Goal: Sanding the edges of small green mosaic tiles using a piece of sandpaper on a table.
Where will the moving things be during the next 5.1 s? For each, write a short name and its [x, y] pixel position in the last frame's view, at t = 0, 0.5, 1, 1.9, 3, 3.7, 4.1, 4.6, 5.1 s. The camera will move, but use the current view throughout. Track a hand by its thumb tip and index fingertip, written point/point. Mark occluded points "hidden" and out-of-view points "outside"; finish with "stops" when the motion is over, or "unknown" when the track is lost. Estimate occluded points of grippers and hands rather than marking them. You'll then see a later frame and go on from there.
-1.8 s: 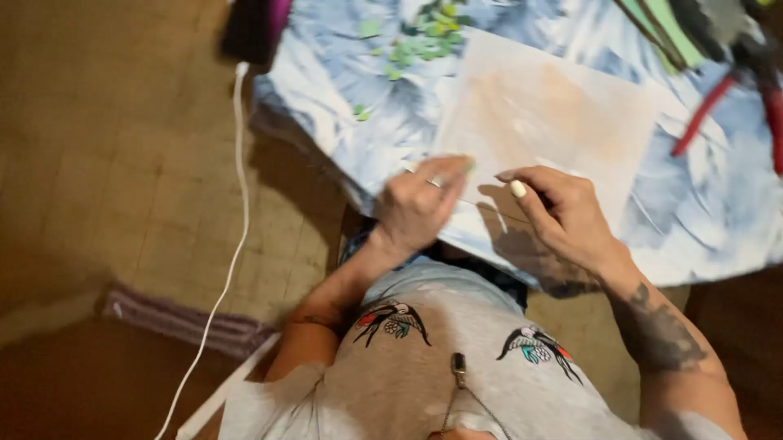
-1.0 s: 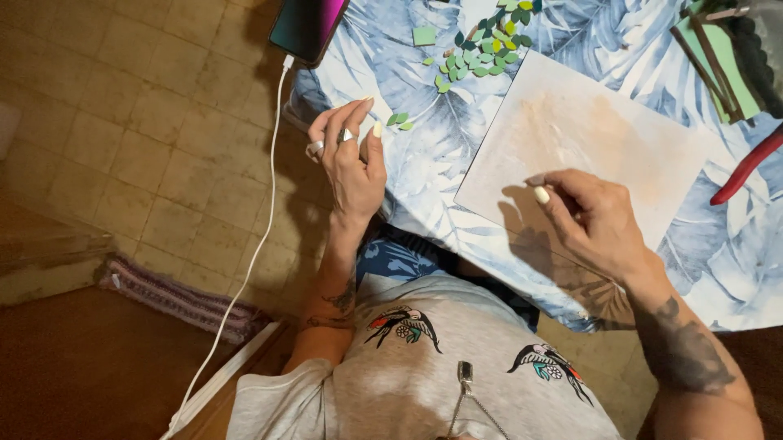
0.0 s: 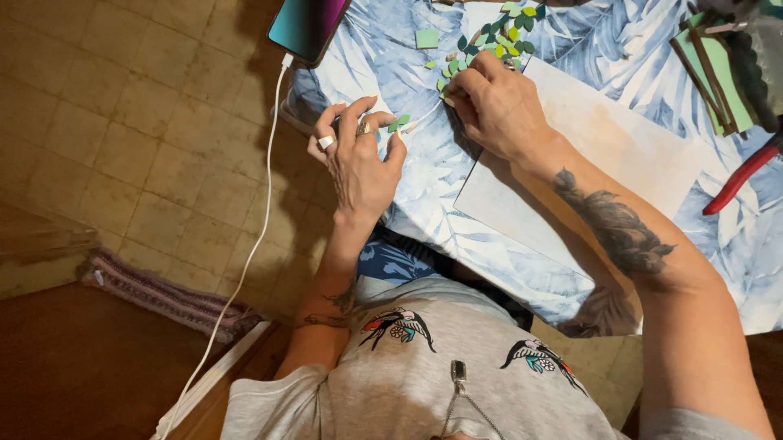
left hand: [387, 137]/[390, 128] [389, 143]/[380, 132] [388, 143]/[379, 133] [385, 130]/[379, 148] [421, 153]/[425, 143] [383, 128]/[383, 123] stops
right hand: [457, 96]/[455, 85] [438, 141]/[428, 134] [437, 145]/[423, 136] [495, 92]/[495, 74] [502, 86]/[508, 72] [543, 62]/[540, 54] [539, 63]/[536, 53] [514, 53]/[511, 42] [520, 42]/[508, 35]

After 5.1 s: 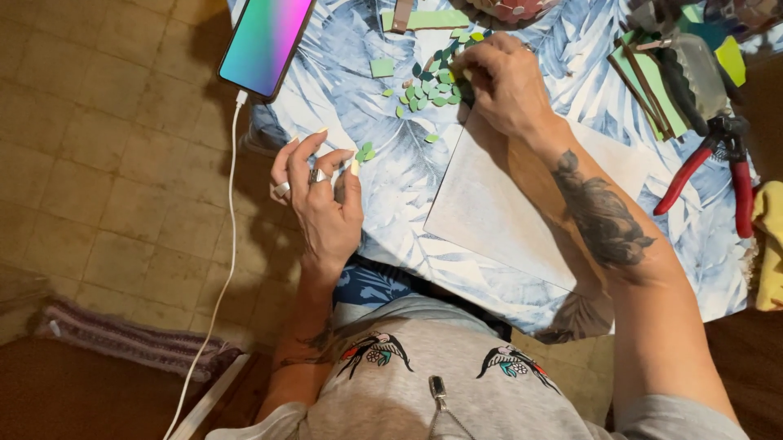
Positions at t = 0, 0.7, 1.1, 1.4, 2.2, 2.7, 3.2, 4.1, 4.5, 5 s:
dark green leaf-shaped tile: hidden hidden hidden hidden [578, 225] [573, 243] [559, 243] hidden hidden hidden
left hand: [349, 165]/[350, 156] [364, 168]/[364, 158] [375, 173]/[377, 169] [397, 169]/[397, 156] [583, 241]/[595, 220] [571, 251]/[588, 233] [549, 286]/[561, 253] [536, 321]/[539, 269] [537, 330]/[540, 270] [536, 329]/[540, 268]
right hand: [473, 70]/[461, 64] [451, 86]/[449, 71] [415, 74]/[426, 61] [422, 88]/[425, 79] [591, 210]/[581, 210] [579, 242]/[564, 248] [566, 238]/[556, 249] [523, 202]/[535, 203] [539, 237]/[554, 240] [573, 272]/[587, 272]

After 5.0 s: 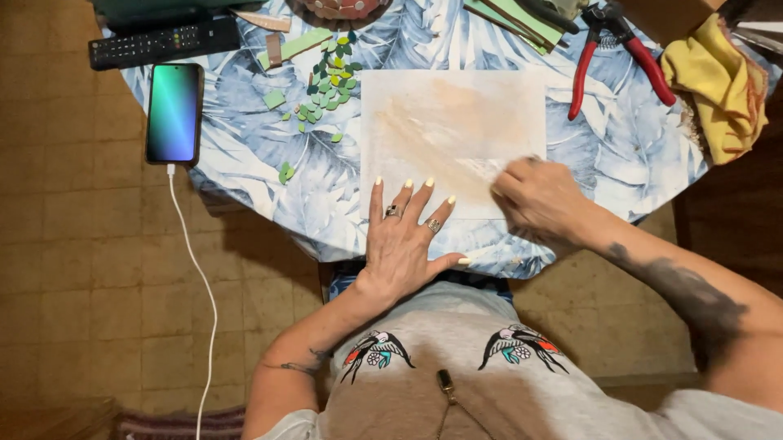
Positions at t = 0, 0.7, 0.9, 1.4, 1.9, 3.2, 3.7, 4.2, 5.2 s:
dark green leaf-shaped tile: hidden hidden hidden hidden [484, 155] hidden hidden [468, 168] hidden
left hand: [469, 259]/[451, 203] [466, 263]/[448, 204] [466, 264]/[449, 204] [465, 264]/[448, 203] [469, 266]/[457, 208] [459, 279]/[460, 220] [458, 284]/[461, 220] [454, 187]/[461, 148] [456, 242]/[452, 202]
right hand: [493, 197]/[506, 192] [476, 186]/[487, 184] [481, 191]/[491, 186] [491, 195]/[496, 191] [490, 154]/[490, 165] [439, 168]/[450, 169] [531, 211]/[532, 211] [470, 163]/[465, 180] [449, 166]/[456, 162]

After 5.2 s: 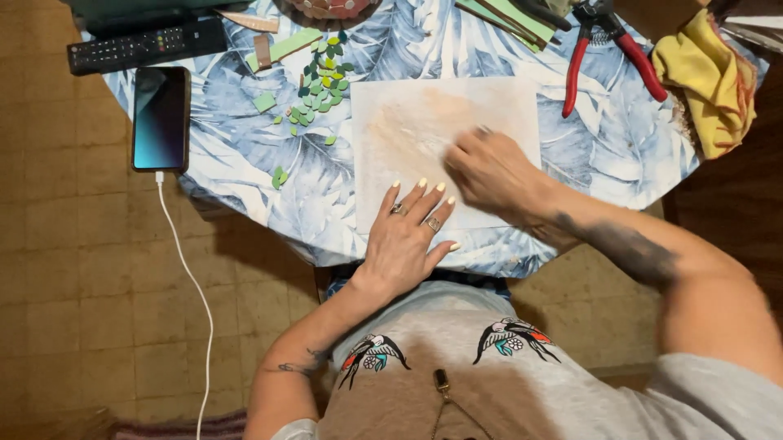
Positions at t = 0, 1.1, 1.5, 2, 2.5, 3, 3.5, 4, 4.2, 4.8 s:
left hand: [456, 243]/[451, 203] [464, 260]/[451, 206] [467, 208]/[465, 168] [459, 190]/[460, 170] [449, 218]/[447, 190] [451, 242]/[448, 199] [450, 240]/[446, 199] [460, 257]/[445, 202] stops
right hand: [447, 166]/[454, 162] [453, 171]/[457, 167] [490, 177]/[496, 183] [465, 173]/[474, 191] [479, 195]/[492, 192] [386, 104]/[405, 113] [492, 202]/[500, 200] [438, 180]/[448, 177] [500, 206]/[507, 200] [485, 199]/[492, 192]

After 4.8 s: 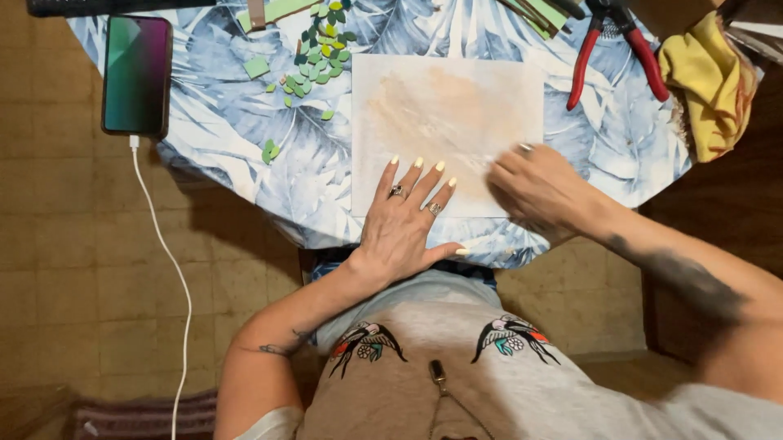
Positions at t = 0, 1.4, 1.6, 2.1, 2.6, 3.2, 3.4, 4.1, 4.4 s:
dark green leaf-shaped tile: hidden hidden hidden [487, 176] [482, 188] [472, 183] stops
left hand: [464, 252]/[451, 185] [469, 264]/[456, 187] [475, 253]/[455, 188] [476, 184]/[490, 157] [475, 178]/[483, 169] [465, 170]/[474, 183] [464, 178]/[477, 171] [470, 192]/[470, 179] [470, 192]/[470, 179]
right hand: [491, 188]/[499, 181] [460, 168]/[471, 163] [546, 199]/[551, 187] [494, 168]/[485, 190] [489, 170]/[475, 194] [483, 179]/[466, 197] [481, 180]/[463, 198] [481, 169]/[474, 199] [487, 170]/[477, 203]

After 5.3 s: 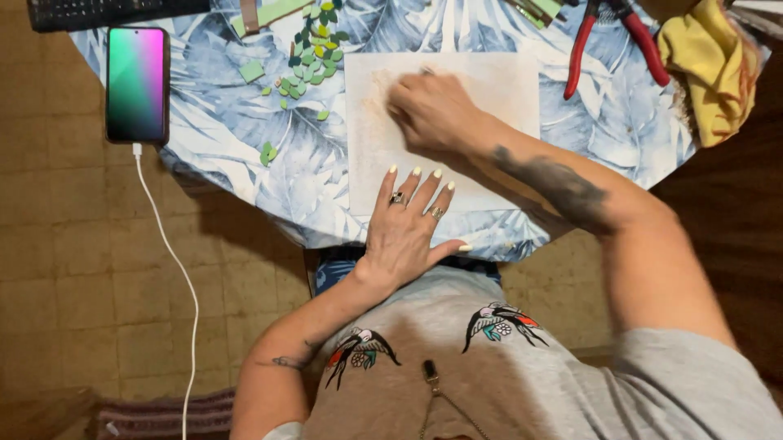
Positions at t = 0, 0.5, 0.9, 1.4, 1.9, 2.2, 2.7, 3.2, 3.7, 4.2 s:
right hand: [398, 108]/[402, 114] [489, 190]/[496, 182] [386, 107]/[392, 100] [430, 148]/[438, 141] [501, 184]/[512, 182] [402, 122]/[410, 115] [501, 193]/[511, 189] [410, 134]/[418, 132] [388, 114]/[393, 109] [534, 183]/[534, 179]

